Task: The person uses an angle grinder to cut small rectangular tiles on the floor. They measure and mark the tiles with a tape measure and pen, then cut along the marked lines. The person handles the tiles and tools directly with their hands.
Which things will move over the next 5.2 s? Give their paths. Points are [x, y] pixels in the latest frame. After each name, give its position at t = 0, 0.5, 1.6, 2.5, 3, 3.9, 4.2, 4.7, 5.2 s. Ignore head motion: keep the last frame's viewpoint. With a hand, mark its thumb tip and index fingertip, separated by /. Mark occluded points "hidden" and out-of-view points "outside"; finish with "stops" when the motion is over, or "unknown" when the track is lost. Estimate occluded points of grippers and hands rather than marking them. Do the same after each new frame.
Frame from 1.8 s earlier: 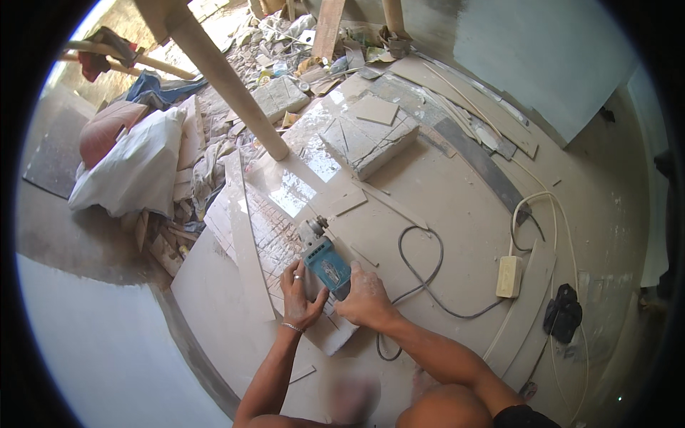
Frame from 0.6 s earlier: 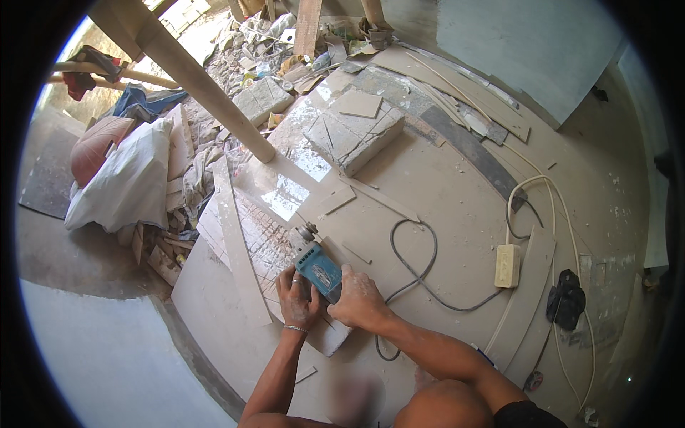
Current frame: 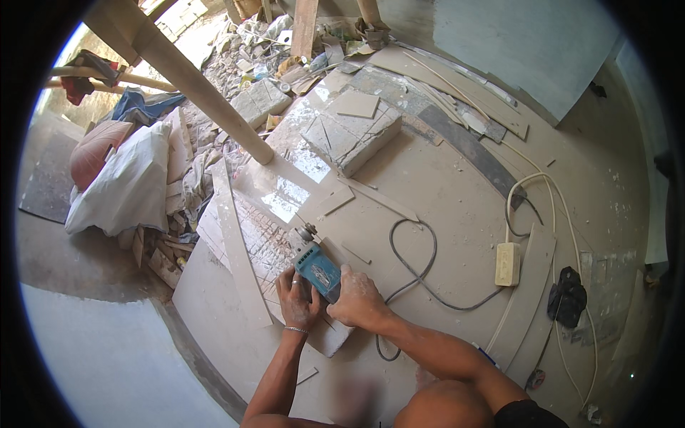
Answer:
blue angle grinder: [317, 266] [316, 267] [316, 269] [321, 275] [323, 277] [328, 284] [331, 286] [332, 288] [335, 292]
right hand: [339, 303]/[347, 280] [338, 305]/[347, 280] [338, 309]/[349, 282] [344, 314]/[354, 290] [344, 318]/[355, 292] [351, 324]/[361, 299] [353, 327]/[363, 302] [354, 329]/[365, 305] [356, 332]/[368, 308]

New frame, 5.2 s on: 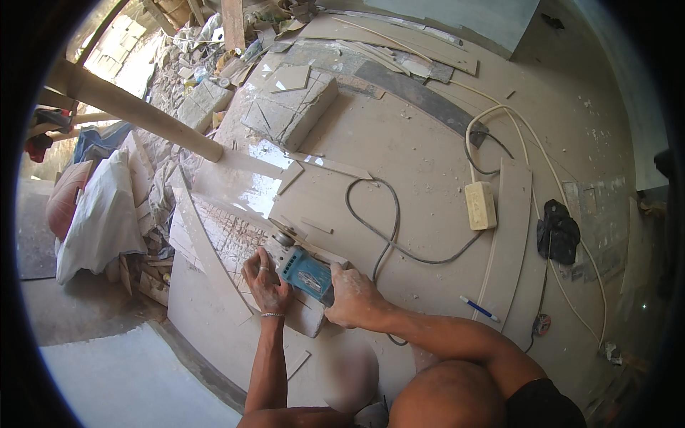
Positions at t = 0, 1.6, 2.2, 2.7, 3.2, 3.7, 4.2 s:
blue angle grinder: [303, 270] [280, 254] [305, 269] [294, 263] [282, 251] [306, 269] [286, 256]
left hand: [281, 273]/[261, 247] [280, 276]/[270, 266] [284, 271]/[261, 246] [281, 273]/[263, 248] [280, 273]/[270, 262] [281, 273]/[262, 246] [281, 272]/[271, 262]
right hand: [334, 307]/[341, 280] [315, 291]/[317, 266] [338, 309]/[342, 280] [329, 297]/[332, 274] [318, 291]/[320, 264] [339, 307]/[344, 280] [325, 292]/[325, 268]

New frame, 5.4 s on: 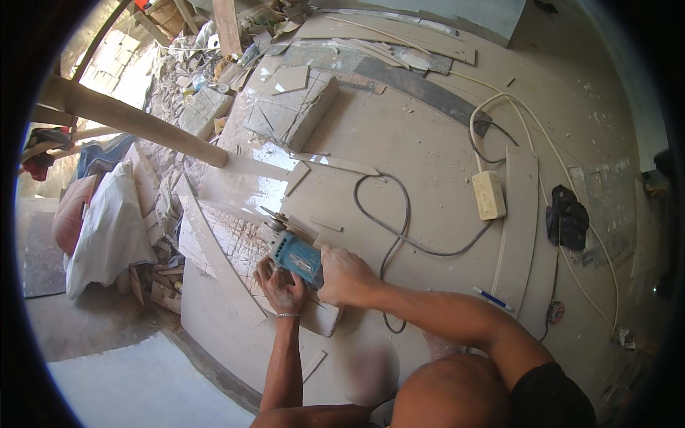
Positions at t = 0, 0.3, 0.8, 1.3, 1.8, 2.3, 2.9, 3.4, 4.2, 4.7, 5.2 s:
blue angle grinder: [293, 253] [290, 250] [300, 257] [287, 247] [285, 247] [286, 249] [291, 253] [295, 255] [300, 259] [305, 262] [281, 260]
small rectangular beige tile: [301, 238] [299, 237] hidden hidden hidden hidden hidden hidden hidden hidden [277, 257]
left hand: [293, 273]/[283, 265] [292, 273]/[282, 267] [292, 273]/[280, 259] [291, 272]/[279, 264] [291, 275]/[279, 266] [291, 275]/[279, 266] [292, 273]/[281, 266] [291, 274]/[281, 263] [291, 275]/[271, 250] [289, 276]/[270, 247] [279, 289]/[262, 273]
right hand: [333, 287]/[332, 263] [328, 287]/[328, 261] [338, 293]/[339, 266] [320, 285]/[325, 257] [317, 280]/[319, 256] [318, 284]/[321, 258] [327, 289]/[328, 262] [331, 294]/[334, 264] [334, 296]/[337, 265] [339, 295]/[341, 271] [318, 298]/[322, 272]

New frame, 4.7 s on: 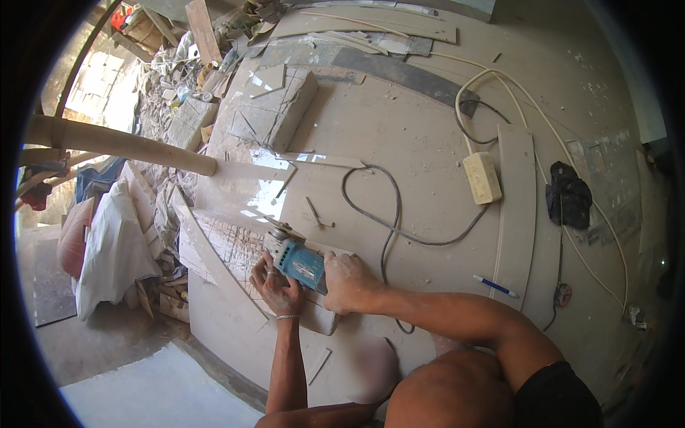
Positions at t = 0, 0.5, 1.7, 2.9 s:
blue angle grinder: [300, 262] [274, 263] [305, 248] [401, 115]
small rectangular beige tile: hidden [269, 261] [269, 261] [232, 267]
left hand: [287, 277]/[266, 250] [275, 291]/[259, 277] [334, 266]/[335, 255] [243, 276]/[243, 245]
right hand: [336, 293]/[336, 268] [314, 298]/[316, 271] [337, 299]/[341, 249] [421, 155]/[432, 110]

